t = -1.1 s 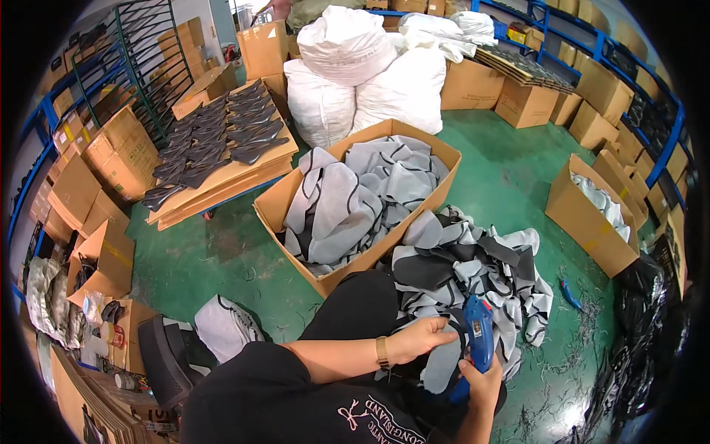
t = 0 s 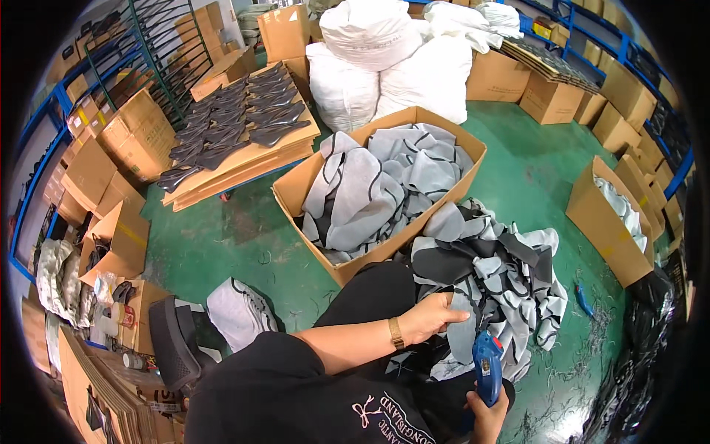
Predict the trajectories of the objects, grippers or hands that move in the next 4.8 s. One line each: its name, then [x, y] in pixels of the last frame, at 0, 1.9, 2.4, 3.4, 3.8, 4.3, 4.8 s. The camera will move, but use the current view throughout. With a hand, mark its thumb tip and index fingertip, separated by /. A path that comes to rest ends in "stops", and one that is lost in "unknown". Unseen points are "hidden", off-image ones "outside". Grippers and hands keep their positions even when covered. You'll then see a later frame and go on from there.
blue electric scissors: [488, 371] [483, 384] [498, 383] [478, 384] [553, 383] [488, 376] [552, 383]
gray fabric piece with black trim: [460, 333] [458, 338] [456, 347] [445, 349] [439, 276] [382, 201] hidden
left hand: [469, 312]/[466, 311] [454, 334]/[450, 329] [451, 339]/[441, 327] [447, 339]/[438, 330] [404, 227]/[403, 229] [370, 238]/[372, 227] [419, 264]/[423, 263]
right hand: [471, 393]/[480, 386] [468, 407]/[475, 391] [476, 407]/[479, 392] [464, 409]/[462, 397] [532, 399]/[539, 392] [474, 386]/[478, 390] [562, 403]/[604, 402]

